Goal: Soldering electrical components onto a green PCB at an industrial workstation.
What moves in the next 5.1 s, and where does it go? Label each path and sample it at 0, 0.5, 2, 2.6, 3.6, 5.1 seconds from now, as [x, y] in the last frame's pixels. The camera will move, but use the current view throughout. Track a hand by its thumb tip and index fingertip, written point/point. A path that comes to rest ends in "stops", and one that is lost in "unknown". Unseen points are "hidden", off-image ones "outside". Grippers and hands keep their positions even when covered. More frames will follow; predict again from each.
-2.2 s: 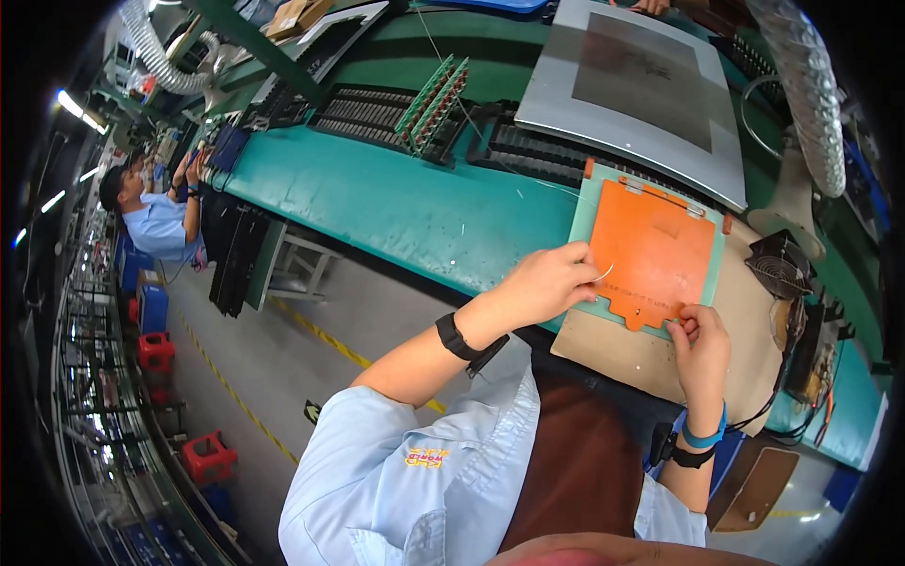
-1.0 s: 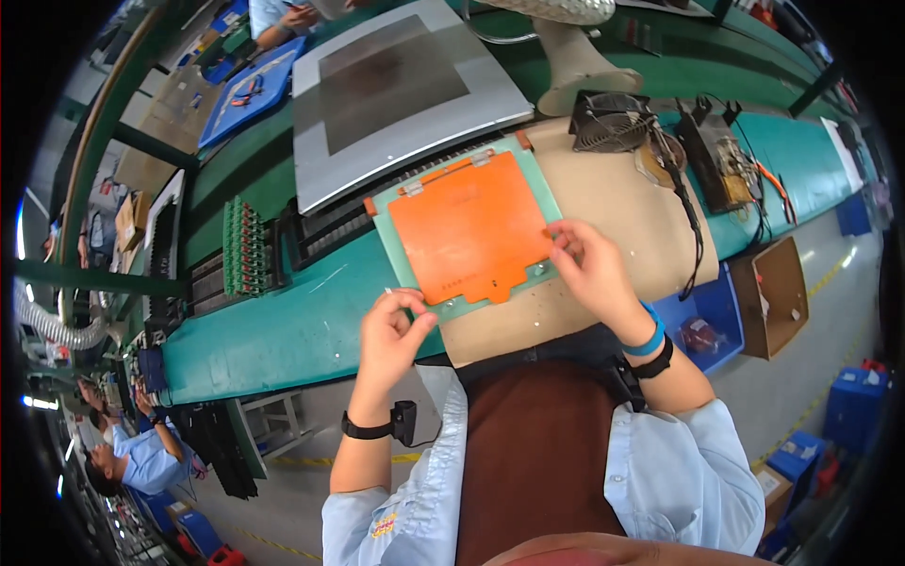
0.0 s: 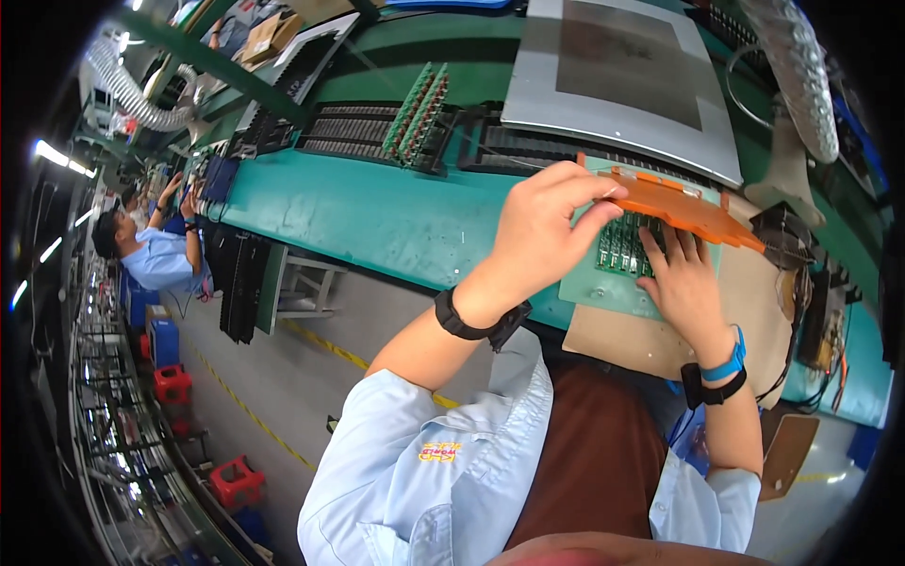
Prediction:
green soldering jig with orange hinged lid: [648, 233] [642, 232] [668, 246] stops
green PCB panel with red components: [631, 246] [644, 226] [660, 239] [652, 64] stops
green PCB panel with red components: [406, 110] [406, 110] [406, 110] [406, 110] [406, 110] [587, 275]
left hand: [611, 205]/[619, 188] [612, 210]/[615, 186] [630, 248]/[634, 234] [624, 99]/[626, 94] [375, 127]/[365, 103] [530, 333]/[554, 350]
right hand: [650, 282]/[648, 230] [689, 263]/[675, 227] [715, 310]/[711, 275] [728, 337]/[724, 307] [713, 336]/[709, 311] [691, 354]/[667, 361]

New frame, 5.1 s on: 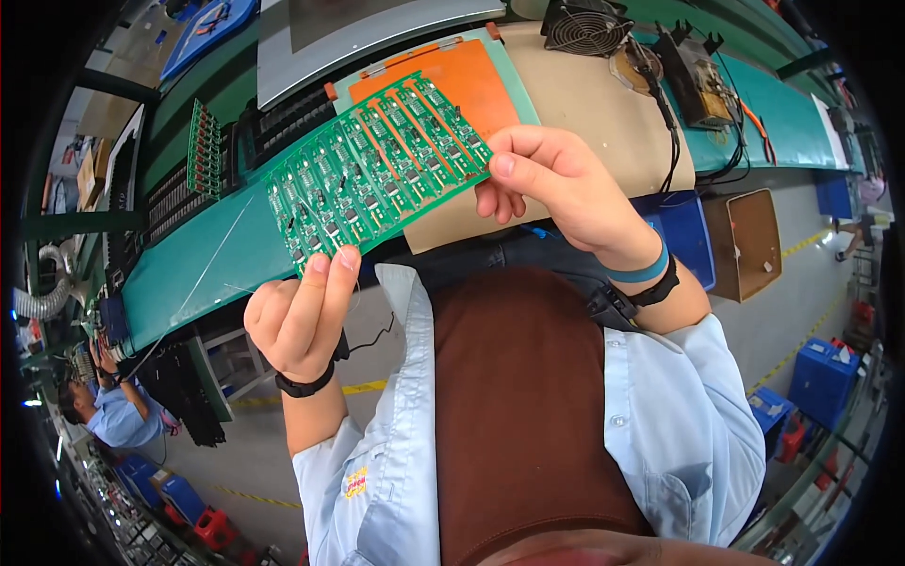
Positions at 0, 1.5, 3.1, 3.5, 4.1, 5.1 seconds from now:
green soldering jig with orange hinged lid: [450, 88] [420, 97] [409, 62] [409, 62] [408, 63] [428, 64]
green PCB panel with red components: [379, 173] [614, 75] [437, 106] stops
thin solder wire: hidden [338, 127] [317, 10] [319, 10] [320, 10] [313, 20]
left hand: [330, 252]/[344, 249] [459, 174]/[506, 134] [326, 16]/[328, 1] [327, 15]/[329, 0] [328, 16]/[329, 2] [324, 23]/[326, 6]
right hand: [495, 157]/[484, 185] [679, 144]/[668, 140] [511, 122]/[501, 129] [513, 123]/[503, 130] [509, 124]/[501, 132] [505, 131]/[521, 130]

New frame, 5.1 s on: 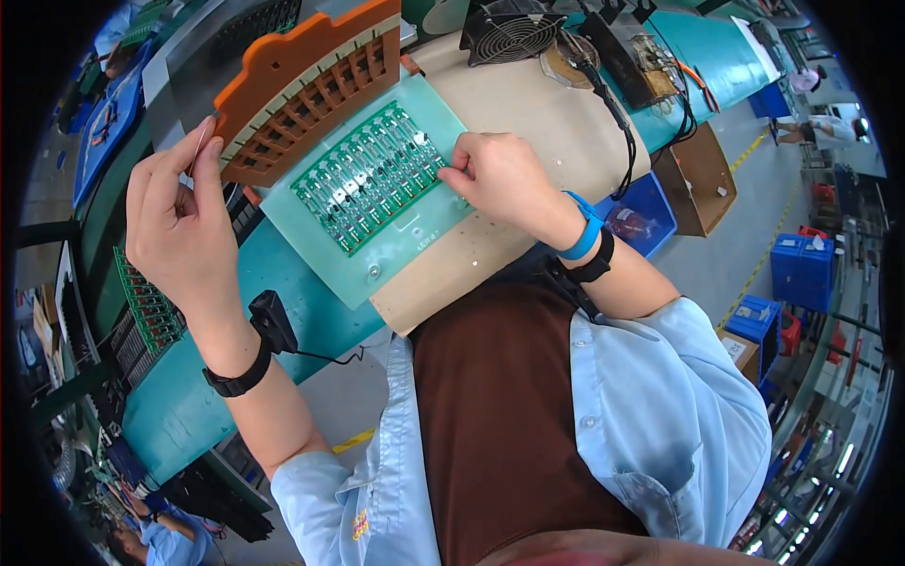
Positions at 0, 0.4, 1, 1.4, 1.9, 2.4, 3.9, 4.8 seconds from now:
green soldering jig with orange hinged lid: [353, 149] [347, 150] [350, 148] [352, 152] [333, 168] [312, 192] hidden [371, 204]
thin solder wire: [199, 141] [200, 150] [200, 149] [201, 153] [206, 150] [204, 183] hidden [266, 201]
left hand: [213, 139]/[207, 119] [215, 144]/[209, 123] [211, 148]/[208, 128] [212, 149]/[209, 131] [218, 151]/[212, 132] [218, 164]/[222, 148] unknown
right hand: [449, 175]/[465, 169] [423, 186]/[401, 148] [439, 137]/[439, 132] [430, 137]/[431, 134] [382, 175]/[381, 172] [365, 184]/[366, 180] [337, 209]/[334, 204] [457, 96]/[436, 113]

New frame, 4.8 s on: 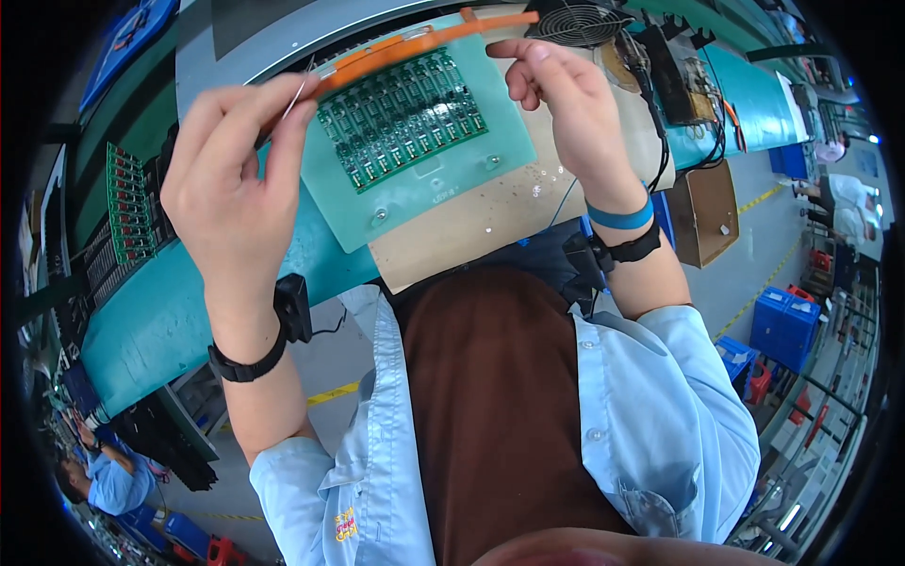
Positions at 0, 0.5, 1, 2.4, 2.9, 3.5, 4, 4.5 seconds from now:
green soldering jig with orange hinged lid: [413, 127] [405, 123] [404, 123] [393, 119] [387, 126] [379, 132] [373, 107] [400, 120]
thin solder wire: [297, 96] [198, 229] [294, 176] [174, 124] [183, 122] [187, 115] [199, 114] hidden
left hand: [303, 103]/[308, 76] [292, 231]/[206, 165] [356, 206]/[298, 140] [267, 105]/[219, 42] [280, 110]/[226, 44] [290, 114]/[230, 46] [302, 131]/[219, 68] [366, 217]/[291, 142]
right hand: [521, 53]/[492, 65] [507, 127]/[490, 123] [495, 145]/[495, 110] [449, 96]/[444, 91] [422, 113]/[420, 109] [407, 116]/[405, 114] [469, 102]/[470, 89] [515, 143]/[493, 120]

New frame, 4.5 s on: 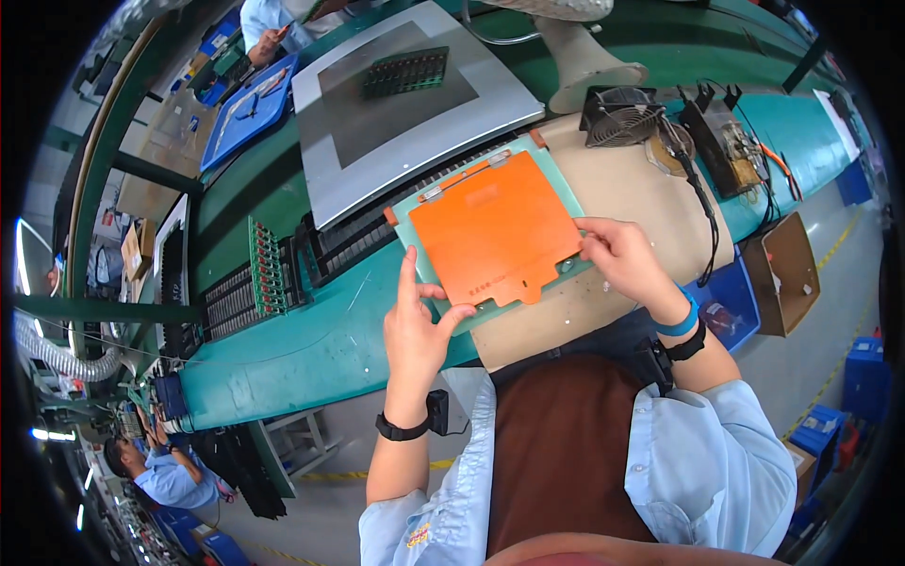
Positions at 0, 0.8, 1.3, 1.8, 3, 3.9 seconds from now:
green soldering jig with orange hinged lid: [492, 231] [492, 230] [493, 228] [493, 226] [494, 218] [518, 277]
thin solder wire: hidden hidden [429, 253] hidden [376, 254] [432, 306]
left hand: [467, 307]/[408, 245] [460, 302]/[412, 238] [471, 296]/[422, 241] [469, 292]/[438, 241] [457, 271]/[396, 230] [542, 369]/[576, 348]
right hand: [585, 244]/[566, 225] [567, 259]/[564, 229] [558, 251]/[552, 233] [486, 297]/[460, 269] [575, 204]/[570, 174] [611, 256]/[570, 232]

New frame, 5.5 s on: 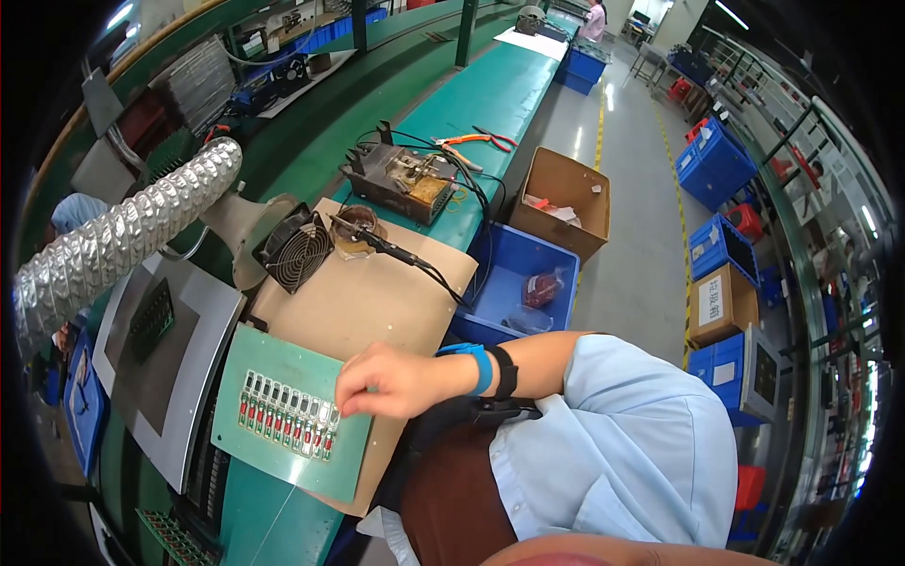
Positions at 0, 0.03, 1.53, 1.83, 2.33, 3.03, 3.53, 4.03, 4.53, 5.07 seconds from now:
thin solder wire: [280, 512] [282, 515] hidden [327, 536] outside outside outside [284, 551] [226, 513] [203, 459]
soldering iron with black handle: [392, 250] [392, 250] [392, 250] [392, 250] [392, 250] [392, 250] [392, 250] [384, 241] [395, 263] [326, 376]
left hand: outside outside [308, 546]/[281, 534] [356, 513]/[329, 501] [305, 552]/[301, 555] [307, 520]/[297, 528] outside [283, 560]/outside [222, 517]/[213, 514] [206, 458]/[196, 452]
right hand: [348, 422]/[345, 423] [352, 410]/[349, 412] [390, 440]/[386, 451] [357, 512]/[361, 507] [363, 476]/[367, 474] [379, 290]/[354, 298] [400, 240]/[372, 245] [427, 244]/[400, 233] [429, 272]/[402, 242] [336, 375]/[317, 346]

